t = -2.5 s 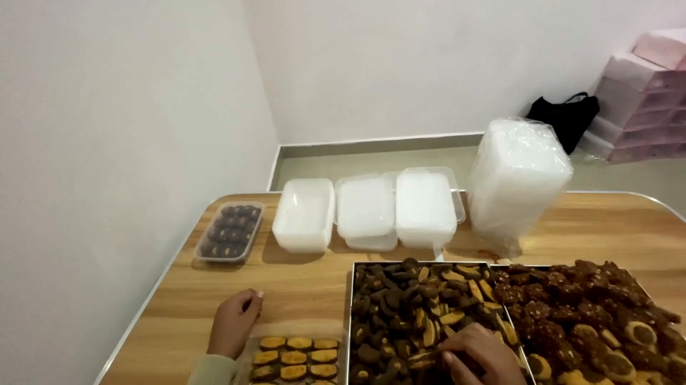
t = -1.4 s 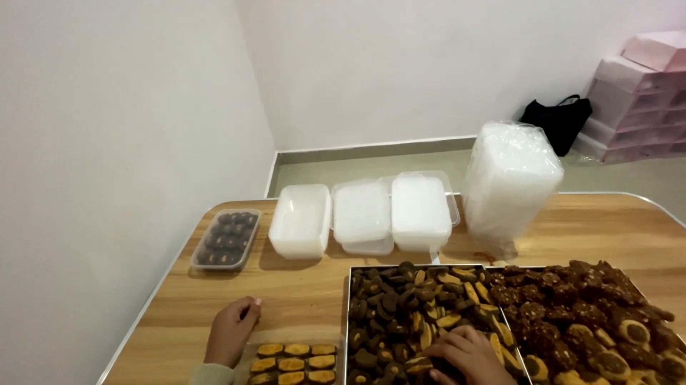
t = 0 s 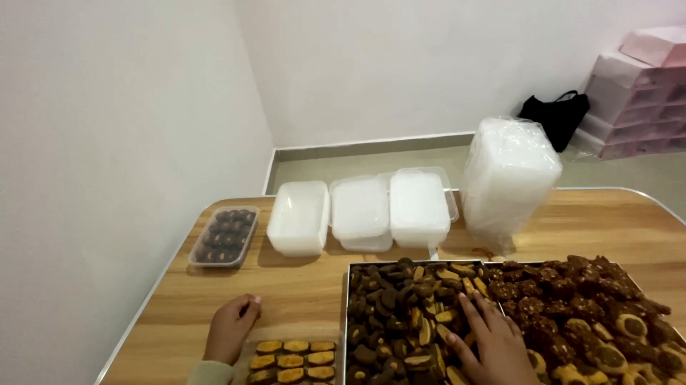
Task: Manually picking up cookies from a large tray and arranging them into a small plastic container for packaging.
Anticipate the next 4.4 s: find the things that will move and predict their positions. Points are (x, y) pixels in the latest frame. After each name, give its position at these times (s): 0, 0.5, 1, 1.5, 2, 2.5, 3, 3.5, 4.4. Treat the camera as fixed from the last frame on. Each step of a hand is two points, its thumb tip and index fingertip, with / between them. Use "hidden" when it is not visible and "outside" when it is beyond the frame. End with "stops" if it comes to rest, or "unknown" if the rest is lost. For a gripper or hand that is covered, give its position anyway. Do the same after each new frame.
right hand: (447, 332)/(459, 293) (447, 331)/(458, 294) (448, 332)/(458, 294) (461, 323)/(473, 291) (484, 323)/(475, 302) (493, 314)/(483, 299) (492, 309)/(480, 305) (489, 313)/(476, 306) (481, 319)/(471, 317)

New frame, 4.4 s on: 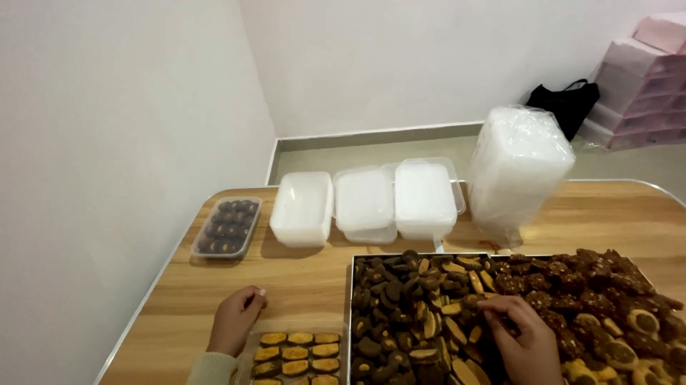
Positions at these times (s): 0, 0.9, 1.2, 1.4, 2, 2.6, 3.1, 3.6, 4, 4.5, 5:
right hand: (488, 312)/(477, 310) (458, 336)/(453, 315) (453, 342)/(445, 323) (449, 343)/(442, 322) outside/(394, 356) (397, 384)/(380, 363) outside/(383, 363) outside/(391, 371) outside (457, 344)/(454, 331) (447, 341)/(440, 337)

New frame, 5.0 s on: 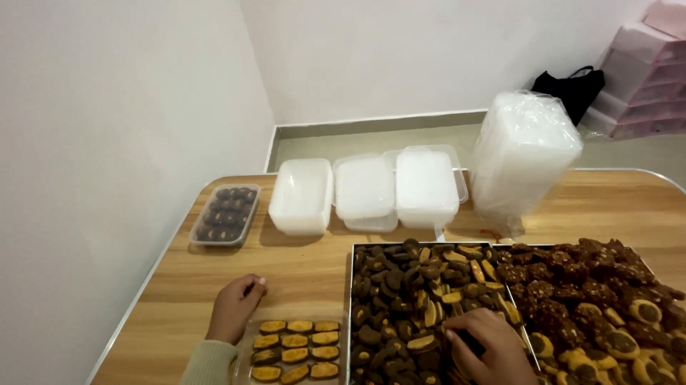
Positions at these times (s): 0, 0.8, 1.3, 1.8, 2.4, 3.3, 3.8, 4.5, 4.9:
right hand: (446, 331)/(439, 327) (445, 330)/(436, 326) (446, 329)/(437, 327) (441, 335)/(435, 331) (439, 339)/(432, 334) (436, 343)/(430, 333) (425, 357)/(416, 331) (432, 349)/(428, 335) (433, 351)/(428, 338)

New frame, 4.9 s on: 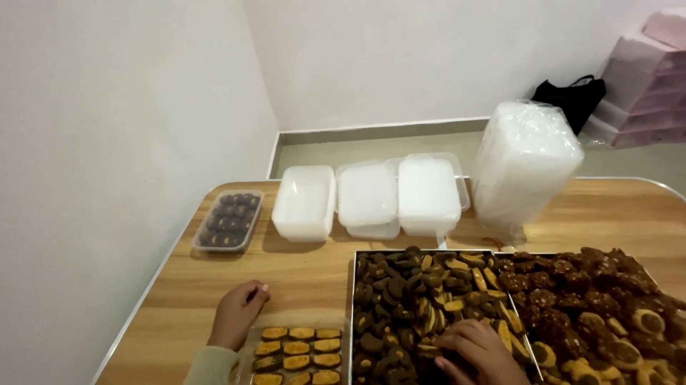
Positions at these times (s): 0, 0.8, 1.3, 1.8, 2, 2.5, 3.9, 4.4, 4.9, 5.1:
oval chocolate-edged golden cookie: (428, 350) (427, 350) (427, 349) (427, 351) (427, 351) (427, 350) (435, 343) (462, 331) stops
right hand: (435, 357)/(431, 345) (436, 357)/(429, 342) (435, 357)/(429, 340) (435, 359)/(428, 343) (435, 359)/(429, 343) (435, 357)/(429, 343) (446, 346)/(443, 337) (473, 324)/(467, 318) (459, 332)/(457, 321) (458, 336)/(451, 317)

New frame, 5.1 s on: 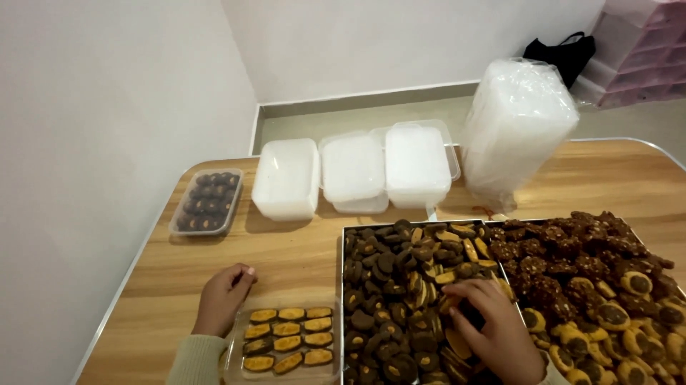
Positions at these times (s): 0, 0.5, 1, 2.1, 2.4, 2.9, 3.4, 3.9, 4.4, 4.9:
oval chocolate-edged golden cookie: (448, 303) (447, 304) (450, 293) (291, 366) (297, 359) (311, 368) (316, 369) stops
right hand: (449, 308)/(441, 289) (455, 308)/(444, 297) (463, 311)/(458, 296) (303, 363)/(297, 365) (309, 359)/(306, 359) (325, 370)/(324, 375) (336, 365)/(322, 367) (339, 357)/(334, 368) (354, 338)/(326, 341) (424, 310)/(411, 293)

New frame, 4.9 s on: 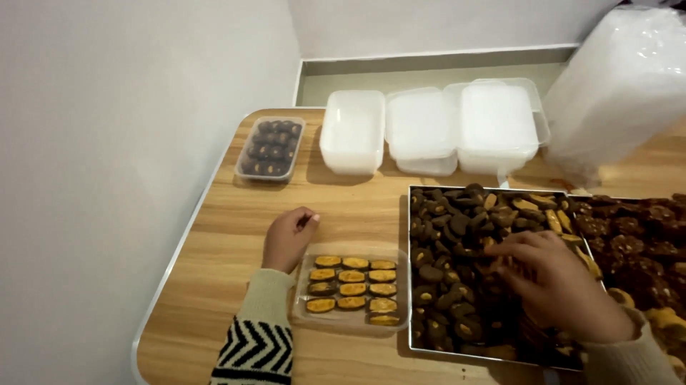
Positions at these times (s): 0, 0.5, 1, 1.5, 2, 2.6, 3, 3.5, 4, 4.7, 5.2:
right hand: (498, 274)/(484, 256) (523, 259)/(516, 249) (516, 251)/(517, 238) (501, 258)/(502, 249) (503, 268)/(495, 261) (496, 276)/(490, 260) (508, 287)/(497, 263) (512, 263)/(506, 247) (512, 262)/(507, 244) (508, 260)/(503, 238) (509, 256)/(504, 236)

